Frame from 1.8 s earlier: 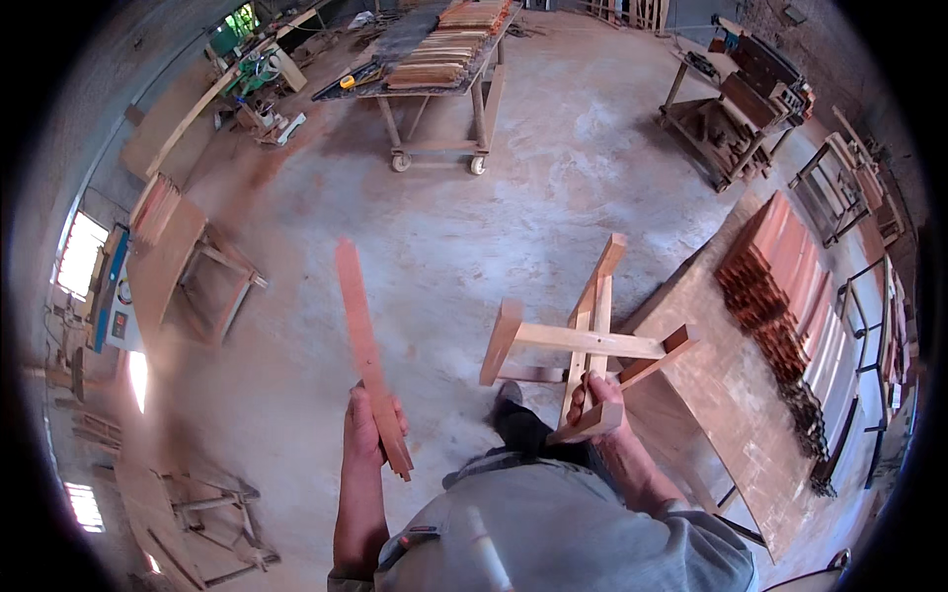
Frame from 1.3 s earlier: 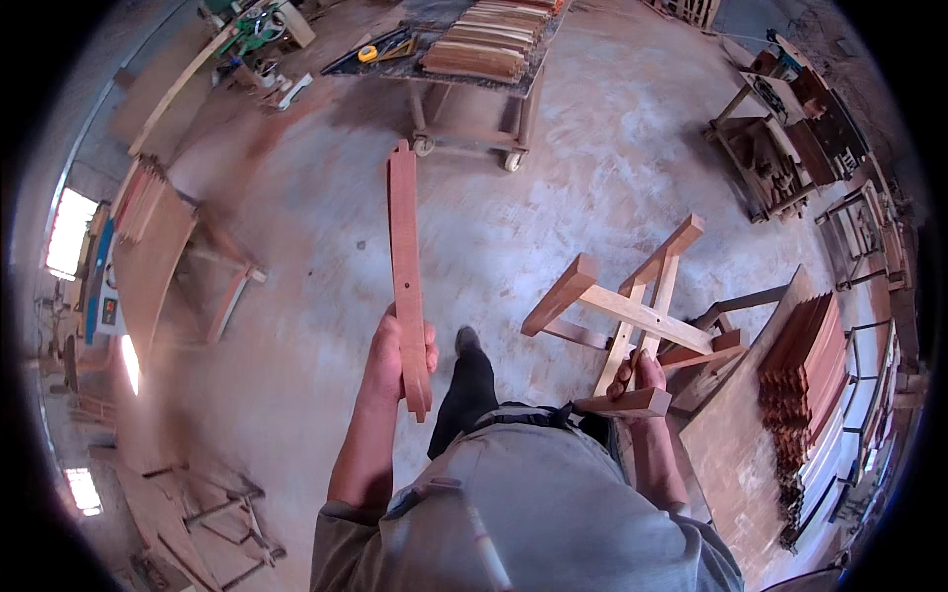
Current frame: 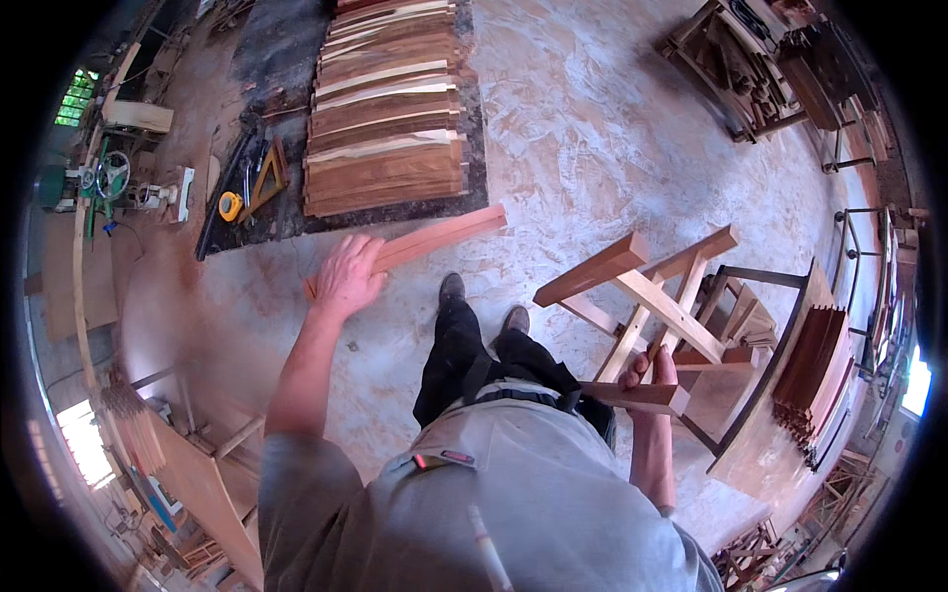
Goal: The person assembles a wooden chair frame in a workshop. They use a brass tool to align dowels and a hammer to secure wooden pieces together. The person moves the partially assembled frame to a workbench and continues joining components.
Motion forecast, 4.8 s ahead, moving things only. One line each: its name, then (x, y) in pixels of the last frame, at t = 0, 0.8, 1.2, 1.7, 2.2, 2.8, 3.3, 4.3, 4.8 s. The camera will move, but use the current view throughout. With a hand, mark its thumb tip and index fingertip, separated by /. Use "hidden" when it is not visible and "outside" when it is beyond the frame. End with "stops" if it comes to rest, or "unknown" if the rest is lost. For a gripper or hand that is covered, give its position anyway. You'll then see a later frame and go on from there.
reddish wooden rail with tenon ends: (410, 246) (388, 165) (384, 170) (390, 169) stops
wooden frame half with pale crossbars: (656, 323) (635, 315) (615, 313) (612, 287) (607, 298) (610, 303) (607, 302) (605, 300) (600, 307)
wooden frame half with one brown crossbar: (644, 318) (615, 309) (601, 303) (595, 286) (593, 297) (589, 304) stops
left hand: (381, 275)/(381, 242) (361, 186)/(361, 154) (373, 188)/(363, 151) (380, 188)/(367, 146) (376, 186)/(373, 151) (384, 184)/(382, 155) (386, 182)/(381, 156) (386, 181)/(381, 153) (373, 184)/(371, 157)
right hand: (665, 348)/(653, 354) (637, 346)/(619, 344) (630, 340)/(611, 339) (623, 321)/(604, 325) (616, 331)/(599, 336) (611, 339)/(598, 345) (609, 338)/(596, 343) (604, 337)/(591, 345) (599, 337)/(587, 341)

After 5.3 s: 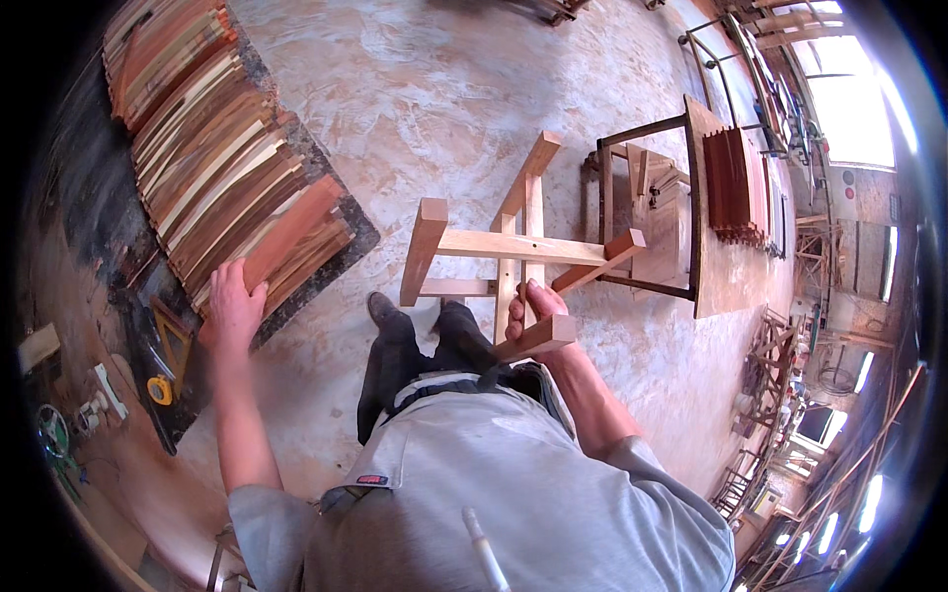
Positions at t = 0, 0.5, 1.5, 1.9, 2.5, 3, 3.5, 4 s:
reddish wooden rail with tenon ends: (271, 249) (262, 258) (237, 276) (203, 318) (202, 495) (155, 539) (124, 497) (58, 422)
wooden frame half with pale crossbars: (520, 263) (521, 262) (519, 255) (530, 256) (542, 305) (542, 372) (474, 415) (391, 496)
wooden frame half with one brown crossbar: (504, 263) (505, 263) (507, 266) (512, 256) (522, 257) (538, 363) (470, 406) (388, 481)
left hand: (260, 285)/(242, 257) (262, 284)/(243, 258) (264, 286)/(246, 263) (265, 312)/(243, 301) (225, 453)/(228, 439) (175, 496)/(181, 479) (146, 483)/(145, 476) (83, 415)/(75, 401)
right hand: (531, 282)/(521, 293) (534, 281)/(526, 290) (543, 275)/(533, 289) (558, 263)/(545, 276) (568, 262)/(556, 272) (558, 356)/(545, 365) (486, 405)/(477, 412) (408, 490)/(394, 495)

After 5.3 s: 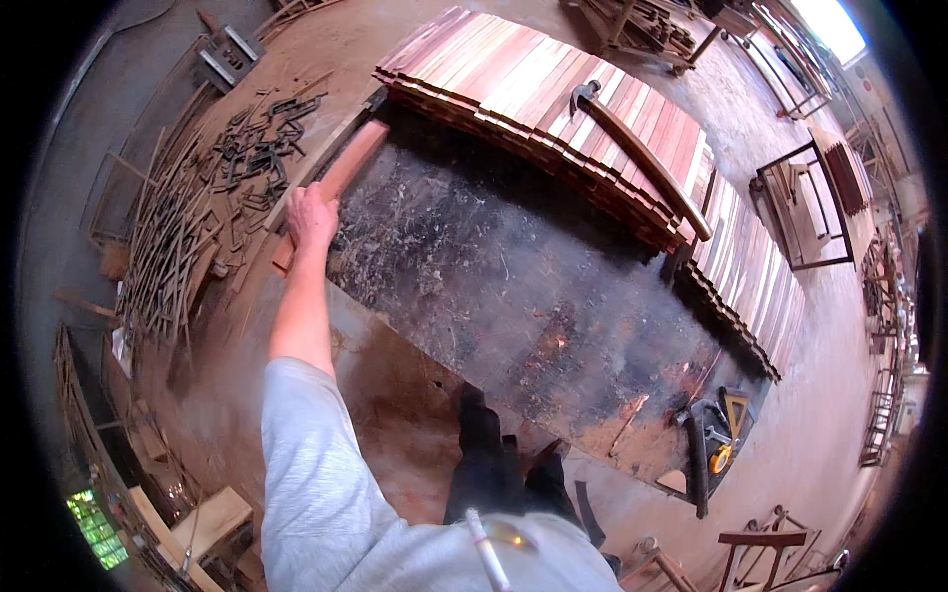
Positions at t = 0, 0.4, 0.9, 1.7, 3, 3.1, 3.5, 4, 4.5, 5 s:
reddish wooden rail with tenon ends: (326, 189) (341, 153) (358, 177) (427, 274) stops
wooden frame half with pale crossbars: hidden outside (764, 571) (773, 517) (786, 561) (785, 564) (779, 555) (757, 540) (712, 527) (657, 495)
wooden frame half with one brown crossbar: (758, 562) (739, 581) (771, 549) (766, 515) (810, 512) (809, 514) (803, 515) (766, 497) (722, 490) (670, 485)
left hand: (330, 201)/(315, 185) (330, 178)/(317, 170) (444, 183)/(440, 163) (731, 523)/(727, 522) (778, 515)/(791, 458) (780, 520)/(798, 450) (776, 517)/(790, 461) (723, 505)/(721, 449) (675, 512)/(669, 487) (642, 512)/(637, 495)
right hand: (703, 538)/(696, 530) outside (760, 591)/(753, 585) (766, 555)/(758, 554) (798, 564)/(796, 571) (798, 565)/(796, 572) (797, 550)/(793, 564) (765, 542)/(752, 560) (720, 561)/(699, 547) (666, 555)/(668, 537)

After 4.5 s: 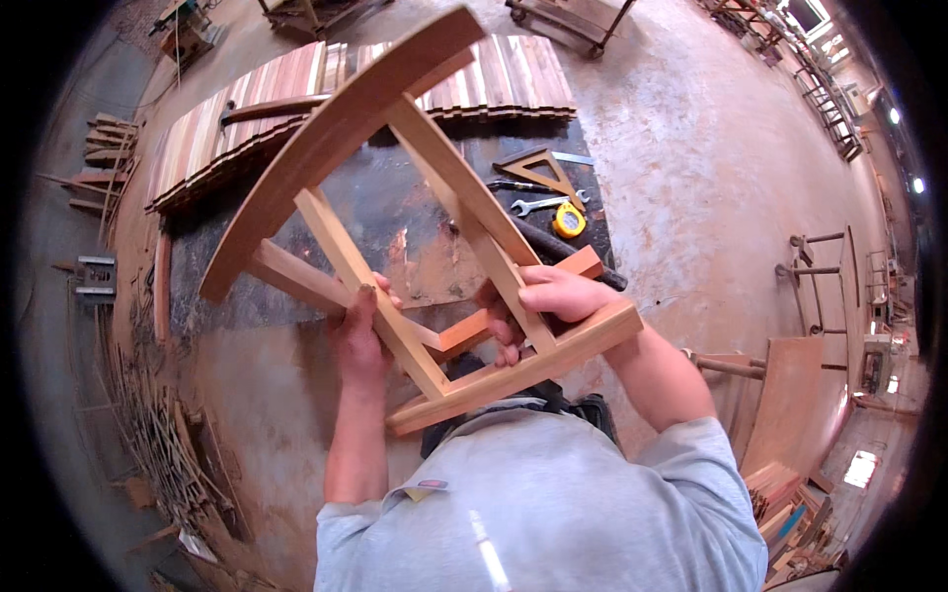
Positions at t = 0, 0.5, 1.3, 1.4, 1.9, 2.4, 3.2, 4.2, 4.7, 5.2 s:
wooden frame half with pale crossbars: (432, 269) (416, 292) (424, 306) (423, 310) (412, 296) (395, 309) (411, 328) (402, 312) (646, 249) (733, 232)
wooden frame half with one brown crossbar: (388, 229) (396, 273) (412, 275) (414, 279) (407, 274) (398, 286) (401, 315) (372, 289) (637, 222) (733, 220)
black-handled claw hammer: (555, 247) (555, 247) (555, 247) (555, 247) (555, 247) (555, 247) (555, 247) (549, 236) (690, 272) (745, 276)
left hand: (369, 287)/(366, 274) (377, 314)/(372, 305) (415, 310)/(377, 291) (421, 312)/(377, 285) (412, 304)/(373, 285) (417, 350)/(387, 337) (408, 382)/(391, 368) (378, 357)/(368, 335) (634, 281)/(618, 260) (727, 249)/(717, 234)
right hand: (519, 297)/(488, 304) (500, 343)/(518, 324) (409, 380)/(424, 358) (413, 374)/(427, 359) (413, 353)/(421, 351) (421, 365)/(427, 367) (441, 386)/(434, 370) (585, 296)/(592, 292) (678, 297)/(667, 278) (734, 301)/(730, 286)

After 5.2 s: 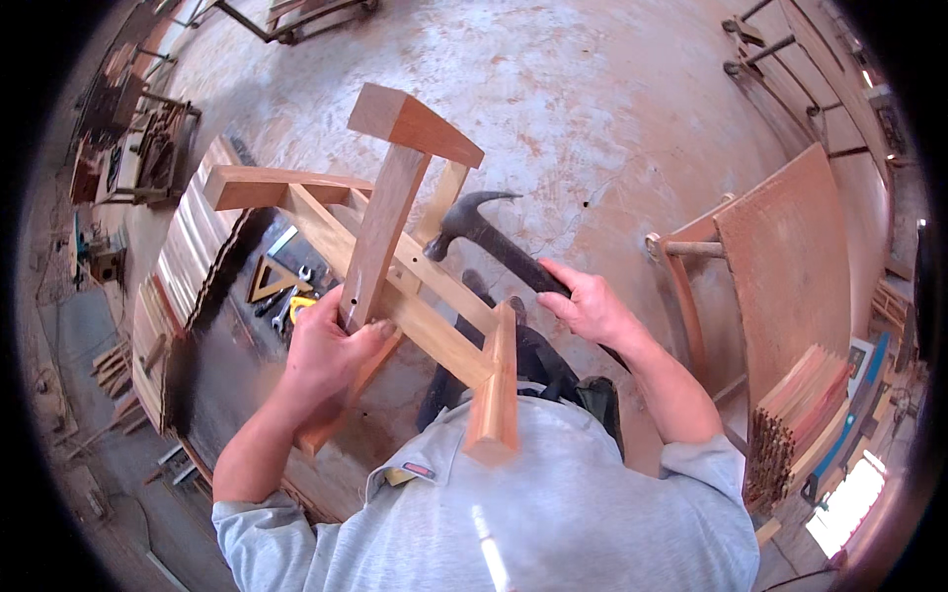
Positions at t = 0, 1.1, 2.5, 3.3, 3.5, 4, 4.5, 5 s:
wooden frame half with pale crossbars: (397, 275) (460, 99) (485, 160) (489, 149) (490, 157) (487, 163) (485, 167) (476, 164)
wooden frame half with one brown crossbar: (397, 244) (452, 95) (480, 166) (481, 152) (488, 162) (500, 163) (496, 158) (490, 158)
black-handled claw hammer: (521, 266) (582, 135) (513, 165) (505, 154) (506, 155) (512, 148) (521, 170) (517, 145)
left hand: (385, 326)/(377, 297) (444, 94)/(451, 109) (477, 140)/(480, 148) (475, 124)/(479, 131) (473, 148)/(476, 153) (484, 186)/(483, 185) (485, 187)/(484, 187) (477, 179)/(474, 180)
right hand: (544, 292)/(543, 256) (604, 158)/(602, 135) (518, 172)/(526, 176) (504, 156)/(510, 167) (505, 158)/(511, 168) (510, 152)/(513, 161) (509, 152)/(515, 163) (514, 158)/(517, 159)

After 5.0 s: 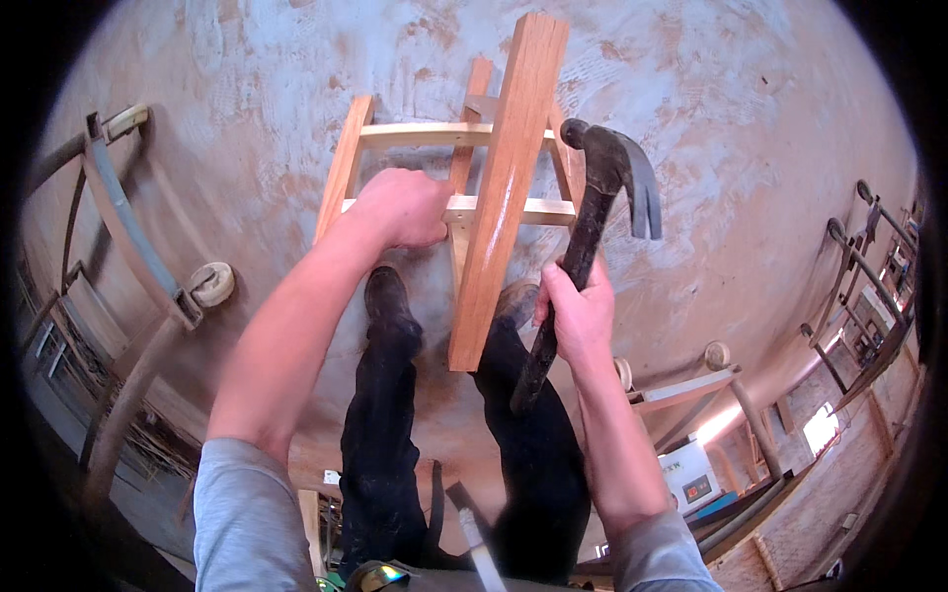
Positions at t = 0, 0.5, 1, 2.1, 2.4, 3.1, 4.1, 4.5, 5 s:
wooden frame half with pale crossbars: (452, 172) (414, 181) (408, 183) (443, 334) (448, 402) (388, 525) hidden hidden hidden
wooden frame half with one brown crossbar: (492, 185) (533, 199) (537, 197) (600, 359) (623, 381) (693, 447) hidden hidden hidden
black-handled claw hammer: (582, 249) (618, 316) (618, 267) (696, 399) (690, 432) (719, 512) outside outside (654, 559)
left hand: (431, 221)/(426, 208) (383, 234)/(383, 223) (388, 244)/(383, 232) (417, 393)/(407, 368) (379, 457)/(377, 433) (440, 537)/(425, 518) unknown
right hand: (551, 264)/(556, 272) (577, 323)/(578, 316) (617, 234)/(606, 231) (675, 404)/(671, 379) (700, 396)/(684, 387) (741, 493)/(735, 474) outside outside (673, 553)/(667, 550)

